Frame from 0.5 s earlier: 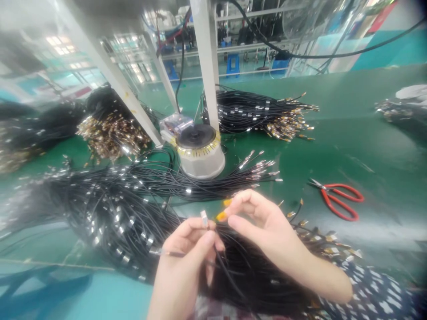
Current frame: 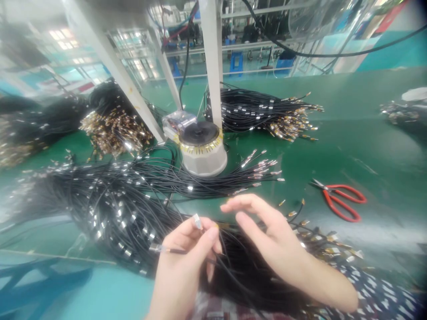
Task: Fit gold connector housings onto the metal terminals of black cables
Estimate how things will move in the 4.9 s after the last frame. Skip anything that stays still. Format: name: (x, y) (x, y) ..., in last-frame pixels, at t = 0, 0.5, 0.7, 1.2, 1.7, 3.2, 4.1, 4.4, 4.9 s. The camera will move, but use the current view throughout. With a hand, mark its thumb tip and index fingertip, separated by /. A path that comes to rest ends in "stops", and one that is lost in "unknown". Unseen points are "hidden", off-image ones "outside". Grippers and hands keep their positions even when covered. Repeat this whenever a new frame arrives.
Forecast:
black cable with metal plug: (219, 260) (219, 259) (219, 262) (225, 263) (226, 265) (223, 257) (224, 255) (228, 269) hidden
black cable with metal plug: (177, 252) (179, 260) (182, 255) (186, 255) (188, 255) (182, 247) (187, 248) (191, 243) (204, 249)
small piece of gold tape: (226, 214) (227, 216) (224, 223) (218, 226) (219, 227) (212, 222) (218, 228) (237, 255) hidden
small piece of gold tape: (231, 199) (231, 199) (228, 202) hidden hidden (222, 203) (219, 203) (214, 203) (217, 207)
left hand: (221, 224)/(216, 231) (218, 228)/(221, 211) (222, 230)/(213, 201) (229, 230)/(219, 204) (230, 231)/(223, 206) (223, 231)/(214, 240) (228, 236)/(231, 250) (228, 234)/(234, 261) (246, 249)/(249, 268)
right hand: (238, 216)/(228, 211) (229, 217)/(233, 226) (224, 223)/(231, 231) (220, 225)/(227, 234) (221, 224)/(226, 230) (218, 218)/(221, 224) (216, 229)/(217, 229) (233, 257)/(233, 266) (216, 225)/(219, 233)

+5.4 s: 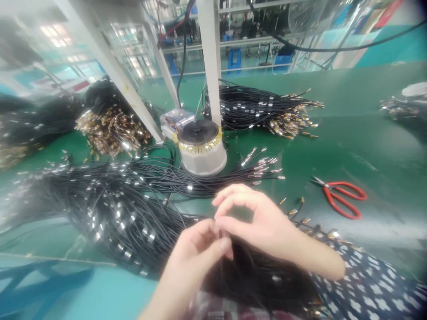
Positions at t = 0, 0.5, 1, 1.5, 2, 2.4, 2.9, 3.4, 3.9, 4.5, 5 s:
black cable with metal plug: (222, 260) (224, 254) (224, 257) (229, 253) (231, 262) (235, 265) (235, 265) (231, 259) stops
small piece of gold tape: (221, 211) (224, 215) (224, 216) (224, 216) (220, 217) (219, 220) (218, 220) (218, 219) (218, 219) (223, 215) (220, 218)
left hand: (236, 237)/(233, 244) (220, 219)/(219, 217) (222, 218)/(218, 226) (218, 220)/(213, 198) (222, 226)/(225, 195) (221, 227)/(220, 195) (224, 228)/(222, 195) (227, 223)/(222, 230) (225, 228)/(213, 202) (221, 224)/(211, 203) (224, 227)/(214, 204)
right hand: (218, 221)/(218, 224) (237, 201)/(231, 204) (230, 213)/(222, 209) (224, 215)/(230, 220) (220, 218)/(222, 221) (220, 219)/(222, 222) (218, 219)/(224, 226) (220, 218)/(227, 226) (220, 215)/(229, 227) stops

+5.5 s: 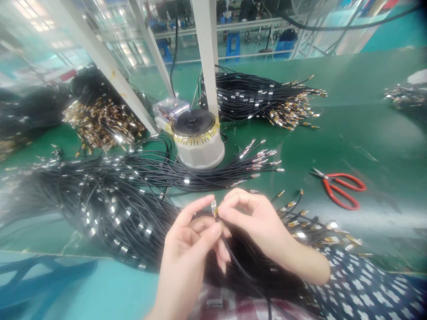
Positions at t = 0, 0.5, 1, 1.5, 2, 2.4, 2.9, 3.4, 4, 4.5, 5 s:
black cable with metal plug: (230, 252) (230, 253) (232, 254) (227, 255) (225, 255) (225, 257) (224, 255) (236, 271) hidden hidden hidden
large bundle of black cables with gold-wrapped ends: (258, 267) (258, 267) (258, 267) (258, 267) (258, 267) (258, 267) (258, 267) (258, 267) (256, 262) (254, 257) (234, 243)
left hand: (222, 223)/(211, 200) (222, 223)/(211, 200) (226, 224)/(214, 199) (226, 220)/(217, 229) (224, 217)/(215, 225) (225, 220)/(216, 229) (226, 217)/(222, 222) (247, 286)/(240, 284) unknown
right hand: (219, 210)/(228, 224) (220, 209)/(227, 221) (217, 210)/(226, 217) (221, 211)/(222, 219) (227, 196)/(214, 205) (220, 208)/(224, 217) (219, 206)/(223, 216) (231, 281)/(231, 260) (356, 171)/(347, 181) (351, 288)/(331, 289) (262, 276)/(242, 230)

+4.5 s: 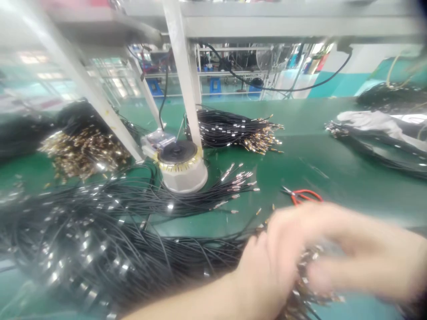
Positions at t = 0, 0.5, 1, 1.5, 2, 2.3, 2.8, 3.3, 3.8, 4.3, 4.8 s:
large bundle of black cables with gold-wrapped ends: (223, 267) (217, 265) (217, 254) stops
bunch of black cables with silver plugs: (191, 202) (191, 202) (195, 198) (195, 200) (195, 199) (195, 199) (199, 197) (198, 202) (199, 211) (191, 204) (186, 193)
right hand: (288, 276)/(279, 282) (243, 299)/(224, 252) (230, 213)/(228, 213) (212, 213)/(213, 216) (225, 213)/(226, 209) (218, 217)/(221, 217) (241, 204)/(242, 207) (252, 196)/(248, 188) (258, 197)/(254, 191) (281, 175)/(276, 178) (203, 201)/(198, 193)

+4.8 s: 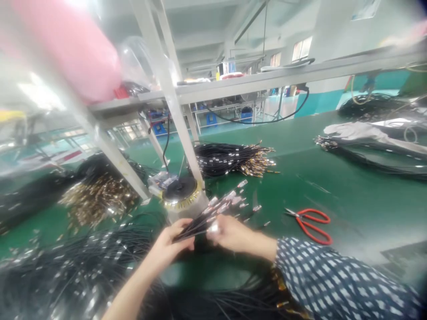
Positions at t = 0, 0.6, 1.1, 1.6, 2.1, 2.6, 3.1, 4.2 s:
bunch of black cables with silver plugs: (190, 229) (187, 227) (135, 244) (191, 256) (188, 261) (182, 260) (181, 261) (217, 268)
red-handled scissors: (309, 221) (309, 221) (309, 221) (309, 221) (309, 221) (309, 221) (313, 225) (323, 231)
left hand: (193, 237)/(191, 252) (186, 234)/(187, 239) (160, 248)/(155, 282) (197, 251)/(210, 269) (209, 249)/(212, 247) (201, 244)/(205, 249) (198, 242)/(201, 232) (238, 260)/(241, 277)
right hand: (208, 236)/(203, 227) (227, 243)/(214, 241) (225, 241)/(214, 237) (190, 247)/(192, 245) (190, 253)/(195, 261) (203, 235)/(202, 247) (317, 223)/(313, 220) (332, 233)/(330, 235)

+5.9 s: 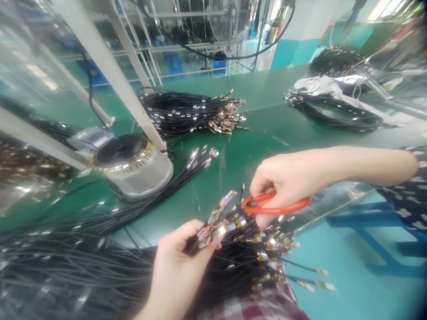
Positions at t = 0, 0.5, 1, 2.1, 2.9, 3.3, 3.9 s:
bunch of black cables with silver plugs: (195, 244) (194, 244) (189, 244) (185, 245) (188, 242) (184, 224) (183, 222)
red-handled scissors: (267, 206) (269, 215) (267, 217) (260, 213) (251, 200) (228, 186) (231, 176)
left hand: (217, 236)/(215, 247) (217, 235)/(217, 247) (213, 235)/(215, 247) (209, 234)/(211, 248) (212, 235)/(212, 249) (208, 216)/(207, 224) (207, 212)/(202, 216)
right hand: (257, 225)/(282, 210) (268, 237)/(286, 212) (264, 239)/(282, 218) (250, 231)/(262, 224) (238, 217)/(256, 211) (203, 222)/(221, 197) (200, 199)/(221, 185)

